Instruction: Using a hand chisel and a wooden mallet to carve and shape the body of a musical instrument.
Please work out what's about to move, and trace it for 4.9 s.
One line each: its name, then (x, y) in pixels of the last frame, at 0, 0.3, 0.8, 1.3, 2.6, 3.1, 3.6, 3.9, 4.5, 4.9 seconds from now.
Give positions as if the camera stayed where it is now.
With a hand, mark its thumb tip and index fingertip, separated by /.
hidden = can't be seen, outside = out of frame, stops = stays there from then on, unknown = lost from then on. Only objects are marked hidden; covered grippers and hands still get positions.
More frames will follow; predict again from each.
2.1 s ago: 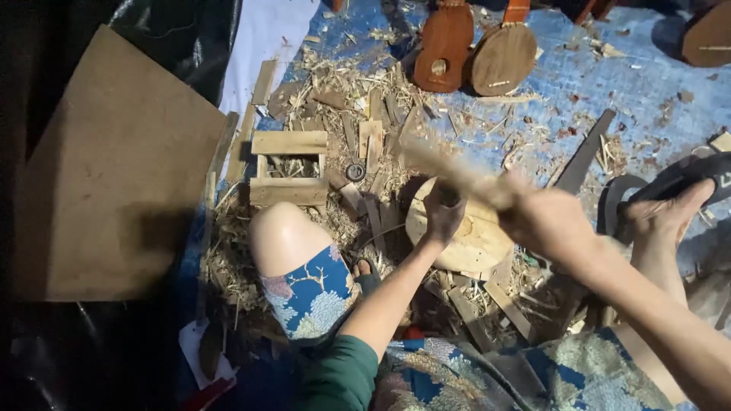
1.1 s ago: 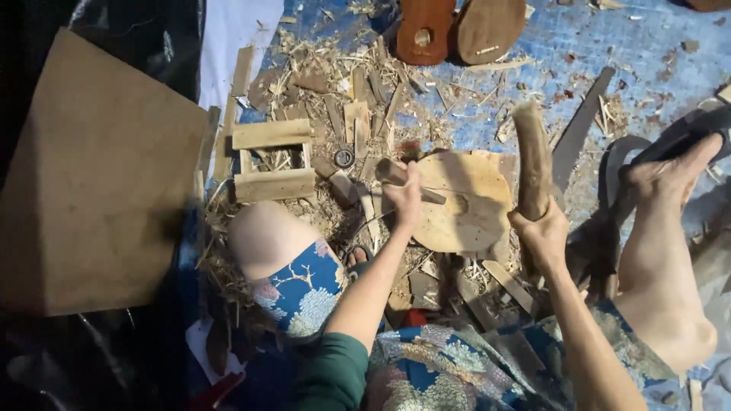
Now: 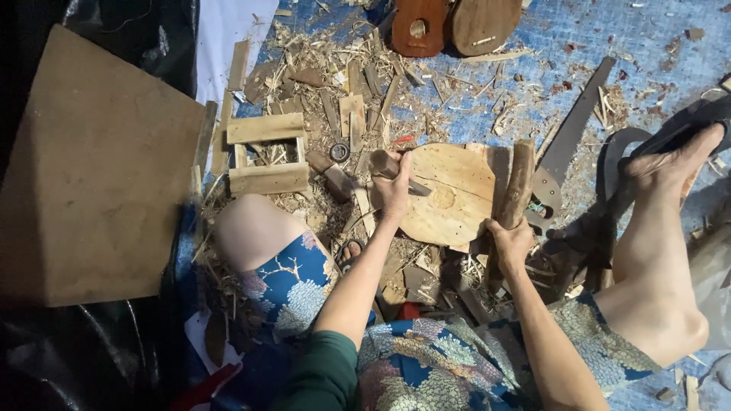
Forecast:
wooden club mallet: (513, 205) (510, 206) (507, 207) (504, 208) (460, 148) (464, 139) (471, 153) (462, 169) (511, 211) (505, 213)
wood-handled chisel: (400, 177) (399, 173) (410, 171) (414, 171) (438, 174) (439, 175) (442, 181) (440, 184) (418, 161) (394, 173)
left hand: (410, 152)/(404, 164) (420, 155)/(416, 170) (437, 159)/(428, 173) (440, 159)/(431, 174) (456, 175)/(450, 174) (458, 177)/(449, 175) (458, 181)/(449, 179) (459, 181)/(450, 178) (436, 150)/(431, 155) (395, 147)/(390, 153)
right hand: (483, 222)/(502, 221) (481, 221)/(500, 222) (476, 223)/(495, 224) (475, 223)/(494, 224) (492, 201)/(497, 154) (489, 193)/(488, 186) (496, 210)/(515, 177) (492, 215)/(509, 186) (484, 232)/(503, 228) (477, 230)/(503, 229)

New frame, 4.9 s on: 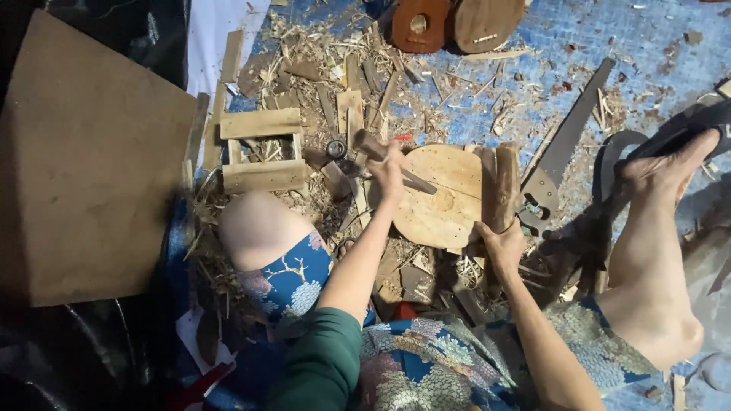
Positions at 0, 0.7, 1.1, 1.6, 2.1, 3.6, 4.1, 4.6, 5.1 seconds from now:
wooden club mallet: (504, 208) (504, 205) (505, 203) (505, 203) (493, 176) (507, 204) (508, 201) (509, 195) (457, 124)
wood-handled chisel: (394, 164) (398, 166) (408, 166) (427, 173) (439, 175) (391, 168) (408, 172) (406, 167) (431, 159)
left hand: (396, 137)/(391, 144) (408, 143)/(405, 158) (433, 151)/(426, 162) (456, 162)/(445, 176) (458, 170)/(452, 176) (392, 136)/(385, 144) (433, 163)/(425, 169) (426, 154)/(422, 160) (451, 157)/(447, 152)
right hand: (476, 224)/(500, 223) (475, 221)/(498, 222) (476, 220)/(500, 221) (475, 219)/(499, 219) (487, 220)/(509, 184) (477, 217)/(503, 214) (477, 219)/(502, 216) (488, 222)/(511, 217) (507, 138)/(480, 195)

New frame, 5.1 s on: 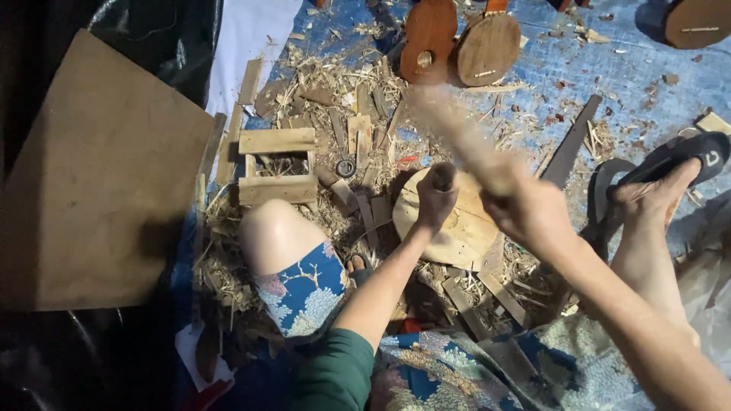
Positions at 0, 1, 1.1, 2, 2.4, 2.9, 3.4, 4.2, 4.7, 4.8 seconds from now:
wooden club mallet: (471, 146) (528, 125) (510, 150) (515, 232) (513, 233) (511, 232) (510, 232) (512, 221) (600, 202) (505, 198)
wood-handled chisel: (441, 180) (446, 189) (448, 191) (401, 194) (482, 267) (478, 259) (482, 259) (480, 237) (468, 201) (468, 202)
left hand: (459, 179)/(455, 174) (459, 197)/(460, 189) (460, 195)/(461, 190) (408, 173)/(401, 180) (511, 275)/(509, 281) (508, 268)/(500, 270) (508, 269)/(505, 262) (499, 234)/(493, 236) (481, 203)/(476, 203) (481, 205)/(479, 202)
right hand: (516, 159)/(491, 211) (507, 203)/(523, 188) (505, 209)/(509, 199) (484, 245)/(507, 246) (495, 241)/(503, 245) (492, 243)/(502, 244) (491, 246)/(503, 245) (486, 245)/(502, 245) (527, 235)/(585, 231) (535, 229)/(517, 262)

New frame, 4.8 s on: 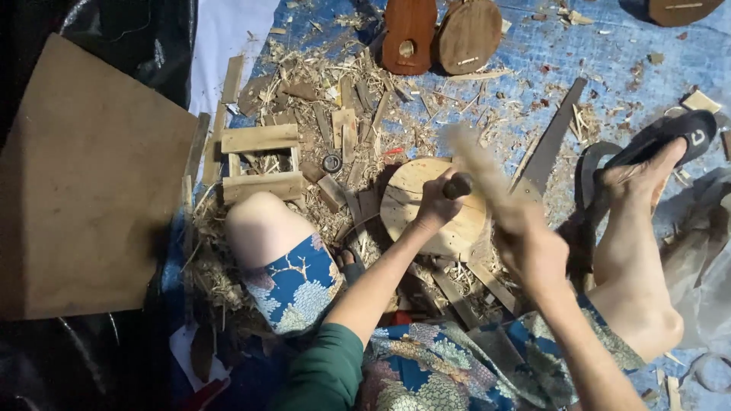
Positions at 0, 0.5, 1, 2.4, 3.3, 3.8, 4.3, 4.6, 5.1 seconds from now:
wooden club mallet: (489, 183) (507, 180) (480, 196) (515, 228) (539, 223) (541, 227) (540, 224) (542, 222) (539, 188)
wood-handled chisel: (455, 188) (452, 195) (448, 194) (362, 170) (372, 172) (479, 227) (482, 226) (484, 224) (464, 185)
left hand: (467, 190)/(465, 188) (465, 194)/(456, 191) (462, 197)/(458, 183) (383, 163)/(374, 163) (398, 169)/(395, 167) (497, 231)/(499, 224) (496, 238)/(502, 223) (496, 232)/(499, 220) (478, 185)/(475, 180)
right hand: (519, 211)/(502, 246) (510, 242)/(535, 213) (494, 245)/(514, 218) (482, 244)/(500, 240) (503, 235)/(524, 234) (508, 238)/(524, 238) (505, 236)/(520, 238) (506, 234)/(520, 238) (514, 231)/(546, 207)

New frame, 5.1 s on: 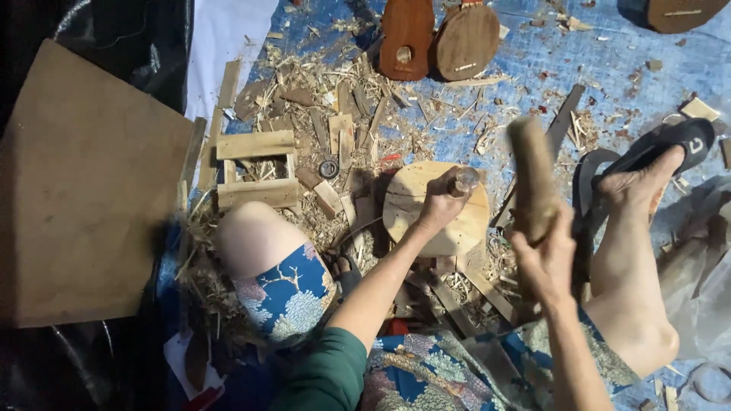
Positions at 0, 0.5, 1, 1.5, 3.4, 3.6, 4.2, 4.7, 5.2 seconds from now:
wooden club mallet: (535, 188) (582, 154) (484, 181) (567, 154) (493, 227) (498, 214) stops
wood-handled chisel: (459, 185) (457, 184) (454, 187) (445, 184) (418, 195) (468, 230) (475, 241) (470, 236) (469, 228)
left hand: (473, 184)/(470, 180) (470, 188)/(466, 180) (471, 188)/(467, 176) (458, 191)/(452, 174) (434, 180)/(432, 184) (494, 238)/(491, 225) (508, 254)/(501, 251) (499, 248)/(496, 244) (497, 233)/(490, 226)
right hand: (509, 231)/(541, 207) (513, 221)/(546, 193) (495, 228)/(512, 206) (518, 205)/(563, 178) (462, 242)/(480, 233) (466, 245)/(480, 232) (470, 248)/(485, 236) (469, 247)/(484, 235) (466, 242)/(481, 230)

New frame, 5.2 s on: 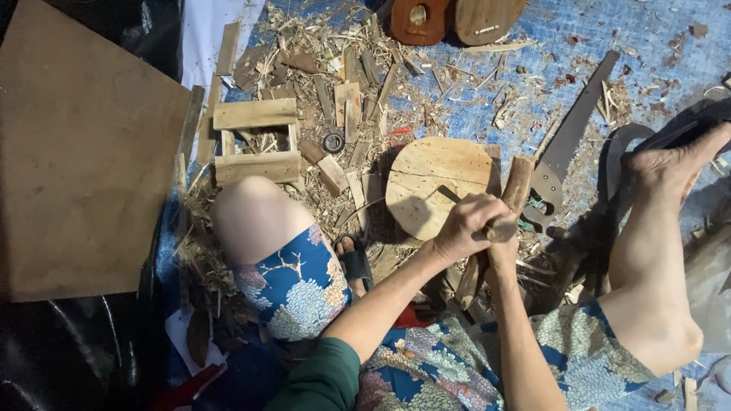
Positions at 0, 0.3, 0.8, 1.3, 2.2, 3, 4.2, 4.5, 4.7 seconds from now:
wooden club mallet: (513, 201) (521, 206) (490, 166) (559, 130) (500, 160) (502, 214) (492, 216) stops
wood-handled chisel: (482, 219) (467, 180) (460, 166) (458, 158) (442, 158) (484, 246) (401, 162) stops
left hand: (512, 225)/(504, 217) (489, 180)/(486, 180) (473, 170)/(470, 159) (482, 162)/(476, 152) (457, 161)/(454, 156) (517, 248)/(515, 250) (422, 146)/(407, 151) (422, 145)/(395, 144) (422, 144)/(395, 143)
right hand: (477, 232)/(494, 220) (487, 220)/(522, 202) (497, 218)/(523, 148) (519, 203)/(577, 146) (482, 211)/(519, 152) (471, 227)/(511, 204) stops

